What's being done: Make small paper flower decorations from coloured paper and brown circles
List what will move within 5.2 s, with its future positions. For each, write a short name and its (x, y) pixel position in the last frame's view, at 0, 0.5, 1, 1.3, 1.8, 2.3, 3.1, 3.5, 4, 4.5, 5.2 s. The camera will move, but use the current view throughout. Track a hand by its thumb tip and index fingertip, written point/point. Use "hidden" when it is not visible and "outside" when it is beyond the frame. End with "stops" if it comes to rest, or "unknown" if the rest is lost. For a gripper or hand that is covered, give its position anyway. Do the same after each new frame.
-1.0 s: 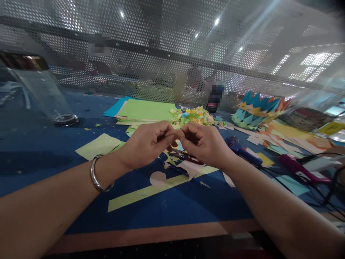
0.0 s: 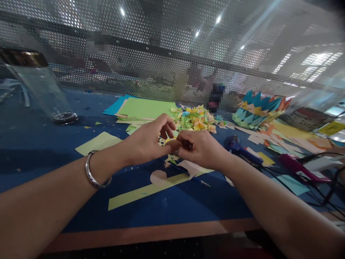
tan paper circle folded into a petal: (173, 145) (170, 134) (175, 134) (175, 132) (177, 131) (176, 132) (174, 137) (174, 140) (166, 150) hidden hidden
left hand: (178, 146)/(176, 134) (173, 137)/(169, 137) (177, 136)/(171, 132) (178, 131)/(179, 132) (181, 137)/(182, 133) (180, 138)/(179, 138) (179, 143)/(173, 147) (177, 145)/(174, 150) (170, 153)/(158, 158) (160, 165)/(159, 163) (162, 179)/(160, 177)
right hand: (181, 149)/(187, 149) (187, 139)/(186, 140) (180, 141)/(175, 142) (180, 139)/(179, 138) (179, 137)/(182, 137) (179, 136)/(180, 131) (178, 138)/(180, 137) (177, 141)/(180, 140) (176, 144)/(179, 145) (182, 168)/(182, 168) (182, 164)/(183, 165)

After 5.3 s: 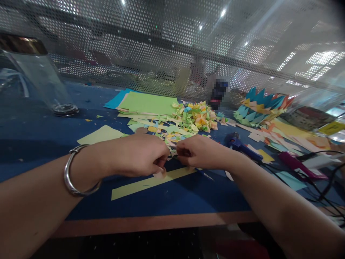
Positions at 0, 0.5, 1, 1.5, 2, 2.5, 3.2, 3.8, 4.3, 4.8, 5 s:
tan paper circle: (161, 173) (172, 126) (175, 128) (175, 126) (179, 127) (180, 127) (178, 126) (182, 125) (179, 130) (176, 134) (178, 134)
left hand: (163, 173)/(158, 171) (175, 130)/(172, 123) (182, 132)/(178, 135) (180, 125)/(176, 123) (185, 134)/(180, 127) (184, 130)/(180, 128) (182, 129)/(177, 134) (183, 127)/(179, 132) (176, 135)/(172, 138) (173, 127)/(171, 122) (180, 136)/(180, 132)
right hand: (183, 158)/(185, 159) (181, 136)/(180, 131) (184, 134)/(178, 134) (182, 134)/(176, 132) (182, 131)/(185, 133) (181, 131)/(185, 129) (180, 130)/(183, 134) (187, 132)/(190, 135) (184, 138)/(188, 139) (184, 139)/(187, 140) (182, 142)/(187, 144)

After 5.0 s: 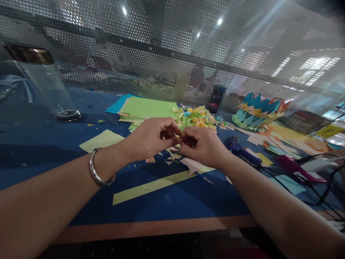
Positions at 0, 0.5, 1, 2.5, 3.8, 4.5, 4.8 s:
tan paper circle folded into a petal: (150, 160) (150, 160) (150, 160) (150, 160) (150, 160) (149, 157) (157, 154)
tan paper circle: (179, 139) (178, 130) (179, 130) (180, 131) (180, 132) (179, 133) (178, 134)
left hand: (181, 141)/(181, 136) (179, 127)/(170, 129) (184, 129)/(183, 128) (187, 135)/(184, 135) (186, 135)/(180, 143) (150, 161)/(150, 161) (158, 156)/(157, 153)
right hand: (183, 146)/(187, 149) (183, 138)/(180, 137) (184, 137)/(181, 138) (183, 133)/(184, 131) (181, 132)/(185, 134) (179, 133)/(186, 136) (180, 137)/(186, 138)

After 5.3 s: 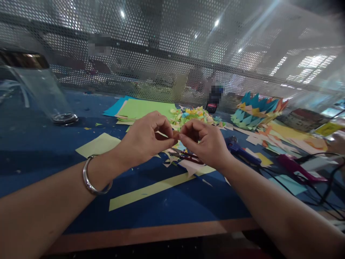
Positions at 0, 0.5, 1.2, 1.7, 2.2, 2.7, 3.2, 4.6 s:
tan paper circle folded into a petal: (175, 136) (175, 137) (172, 136) (173, 135) (174, 137) (173, 137) (173, 134) (168, 122)
tan paper circle: (177, 136) (177, 137) (174, 135) (175, 135) (175, 137) (175, 137) (175, 134) (169, 122)
left hand: (176, 141)/(170, 138) (180, 137)/(173, 130) (175, 132)/(171, 123) (176, 133)/(172, 122) (175, 139)/(175, 124) (176, 138)/(173, 126) (176, 136)/(170, 127) (173, 124)/(169, 122)
right hand: (181, 137)/(183, 139) (182, 138)/(183, 140) (180, 140)/(180, 141) (180, 136)/(179, 137) (179, 140)/(179, 139) (180, 138)/(180, 139) (178, 138)/(178, 138) (195, 132)/(199, 136)

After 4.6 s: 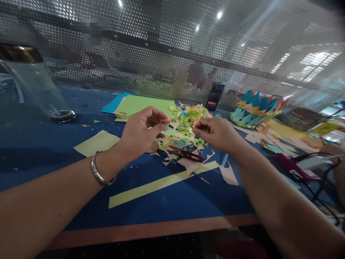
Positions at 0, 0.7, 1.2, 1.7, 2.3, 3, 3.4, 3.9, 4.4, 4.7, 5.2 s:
tan paper circle folded into a petal: (167, 121) (174, 128) (175, 129) (175, 131) (177, 139) (176, 139) (177, 134) (172, 135) (172, 138) (173, 139) (175, 139)
tan paper circle: (168, 120) (175, 127) (176, 128) (176, 129) (178, 137) (178, 136) (179, 133) (173, 134) (174, 136) (174, 138) (176, 139)
blue hot glue gun: hidden (237, 146) (247, 140) (237, 144) (217, 152) (217, 153) (224, 149) (234, 137) (233, 138) stops
left hand: (172, 123)/(169, 120) (175, 132)/(175, 130) (176, 132)/(174, 130) (174, 133)/(171, 135) (177, 139)/(175, 142) (178, 138)/(175, 141) (177, 134)/(174, 135) (176, 135)/(173, 135) (178, 137)/(174, 137) (177, 139)/(174, 139) (178, 144)/(179, 131)
right hand: (194, 130)/(198, 134) (236, 152)/(237, 145) (240, 141)/(244, 134) unknown

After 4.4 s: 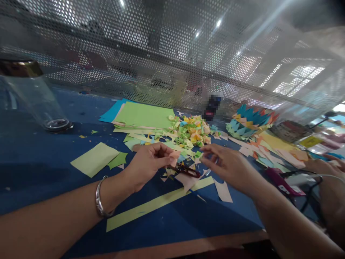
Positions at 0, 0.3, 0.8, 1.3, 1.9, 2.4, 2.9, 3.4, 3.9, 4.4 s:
left hand: (179, 158)/(176, 158) (179, 160)/(176, 159) (179, 165)/(180, 151) (180, 159)/(177, 152) (176, 155)/(173, 150) (179, 152)/(178, 155) (179, 155)/(178, 155) (181, 156)/(182, 155) (182, 162)/(183, 156) (181, 160)/(180, 154)
right hand: (205, 160)/(203, 151) (180, 160)/(181, 165) (183, 161)/(182, 164) (182, 165)/(180, 165) (184, 161)/(184, 164) (183, 163)/(181, 163) (181, 166)/(180, 165) (183, 164)/(182, 163) (185, 163)/(183, 164) (186, 163)/(184, 165)

